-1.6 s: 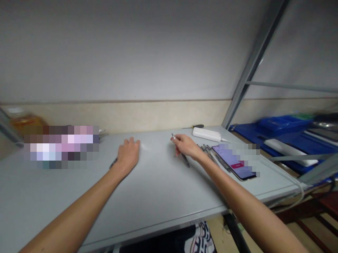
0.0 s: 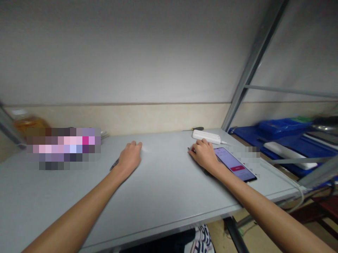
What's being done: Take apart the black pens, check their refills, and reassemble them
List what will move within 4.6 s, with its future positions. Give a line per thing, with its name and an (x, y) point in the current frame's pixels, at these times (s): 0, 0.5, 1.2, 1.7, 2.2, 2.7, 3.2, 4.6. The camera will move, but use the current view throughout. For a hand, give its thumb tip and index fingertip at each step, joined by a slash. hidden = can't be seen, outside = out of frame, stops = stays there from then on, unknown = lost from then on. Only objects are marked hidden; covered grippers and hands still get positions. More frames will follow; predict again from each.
black retractable pen: hidden hidden (166, 156) (167, 154) (166, 160) (164, 157) (167, 154) (161, 147)
left hand: (133, 152)/(140, 150) (134, 152)/(141, 149) (163, 157)/(162, 150) (159, 155)/(162, 155) (161, 156)/(160, 159) (158, 157)/(160, 158) (164, 154)/(163, 159) (156, 146)/(153, 149)
right hand: (190, 150)/(193, 151) (190, 151)/(192, 149) (165, 160)/(165, 157) (167, 156)/(168, 152) (163, 165)/(170, 169) (170, 155)/(169, 157) (169, 154)/(171, 154) (171, 147)/(173, 153)

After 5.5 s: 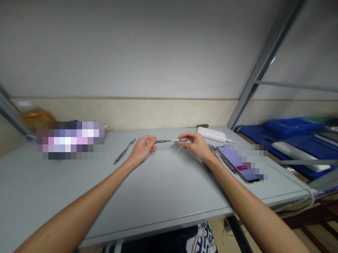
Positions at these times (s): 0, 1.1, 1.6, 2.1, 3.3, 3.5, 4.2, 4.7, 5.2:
black retractable pen: (167, 141) (158, 136) (158, 136) (159, 137) (166, 141) stops
left hand: (157, 137)/(154, 146) (145, 131)/(144, 145) (145, 131)/(144, 145) (146, 132)/(144, 146) (156, 136)/(153, 147) (159, 140)/(156, 143) stops
right hand: (178, 142)/(178, 139) (184, 135)/(183, 134) (184, 135)/(183, 134) (184, 136)/(183, 135) (178, 140)/(178, 142) (180, 135)/(184, 149) (179, 138)/(181, 147) (178, 140)/(178, 144) (178, 142)/(176, 139)

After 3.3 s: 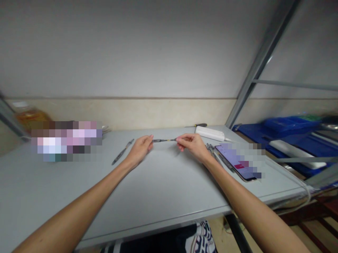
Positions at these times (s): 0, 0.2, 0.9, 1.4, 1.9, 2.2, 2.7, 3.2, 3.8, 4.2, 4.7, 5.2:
black retractable pen: (164, 141) (165, 142) (163, 141) (164, 141) (164, 142) (164, 141) (164, 143) (165, 142) (167, 143) (168, 146) (170, 143) (186, 142)
left hand: (154, 136)/(151, 147) (157, 140)/(154, 143) (155, 139)/(151, 141) (155, 139)/(151, 141) (156, 140)/(152, 142) (156, 140)/(151, 143) (157, 142)/(151, 143) (156, 140)/(150, 143) (159, 143)/(154, 145) (161, 148)/(161, 153) (163, 147)/(163, 151) (159, 145)/(159, 147)
right hand: (176, 140)/(177, 142) (178, 135)/(182, 148) (177, 138)/(180, 147) (176, 140)/(177, 144) (176, 142)/(174, 139) (176, 138)/(173, 141) (173, 144)/(175, 151) (173, 145)/(170, 144) (175, 141)/(173, 147) (173, 145)/(171, 148) (174, 141)/(174, 145) (190, 120)/(191, 129)

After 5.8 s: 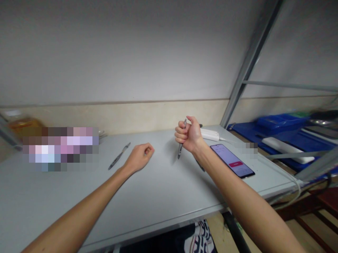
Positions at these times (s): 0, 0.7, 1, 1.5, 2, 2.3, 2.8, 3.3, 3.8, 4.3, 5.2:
black retractable pen: (182, 140) (183, 139) (182, 140) (178, 147) (181, 144) (176, 146) (177, 150) (184, 151) hidden hidden hidden
black retractable pen: (119, 156) (119, 156) (119, 156) (119, 156) (119, 156) (119, 156) (119, 156) (119, 156) hidden hidden (161, 149)
left hand: (153, 150)/(153, 154) (151, 152)/(152, 156) (152, 153)/(152, 157) (152, 153)/(153, 157) (152, 153)/(153, 156) (152, 153)/(153, 156) (151, 153)/(152, 155) (143, 149)/(143, 147) (129, 150)/(131, 145) (128, 150)/(133, 146) (155, 151)/(157, 151)
right hand: (185, 118)/(187, 127) (187, 117)/(188, 126) (185, 120)/(188, 126) (174, 126)/(174, 131) (182, 120)/(180, 128) (173, 133)/(172, 130) (171, 143)/(170, 141) (182, 144)/(182, 144) (181, 145)/(182, 141) (169, 145)/(168, 137) (167, 153)/(169, 152)

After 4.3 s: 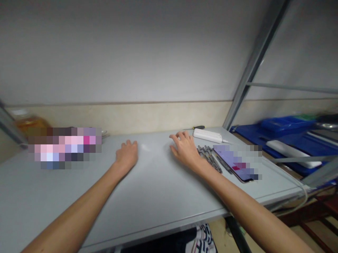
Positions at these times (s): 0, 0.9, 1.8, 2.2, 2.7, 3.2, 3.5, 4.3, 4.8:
left hand: (131, 150)/(136, 147) (158, 152)/(159, 152) (159, 156)/(159, 157) (162, 151)/(162, 156) (158, 148)/(157, 150) (157, 145)/(155, 147) (156, 145)/(152, 146) (155, 144)/(151, 146) (154, 142)/(150, 145)
right hand: (172, 146)/(170, 138) (170, 154)/(171, 154) (169, 153)/(168, 154) (170, 150)/(172, 152) (169, 151)/(169, 150) (171, 151)/(172, 146) (173, 147)/(174, 150) (174, 145)/(174, 149) (174, 145)/(174, 145)

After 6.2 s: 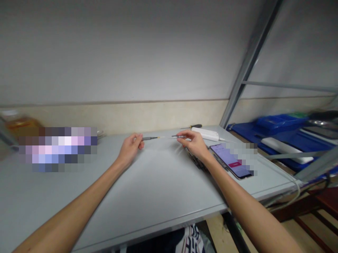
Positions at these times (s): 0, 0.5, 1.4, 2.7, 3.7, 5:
black retractable pen: (153, 138) (153, 138) (162, 144) (161, 145) (165, 146) (169, 144)
left hand: (143, 135)/(141, 144) (143, 135)/(141, 143) (153, 142)/(150, 145) (154, 143)/(149, 147) (153, 146)/(152, 149) (158, 155)/(163, 153)
right hand: (177, 139)/(177, 136) (178, 138)/(178, 136) (173, 141)/(171, 146) (173, 142)/(176, 150) (175, 141)/(176, 146) (179, 134)/(180, 141)

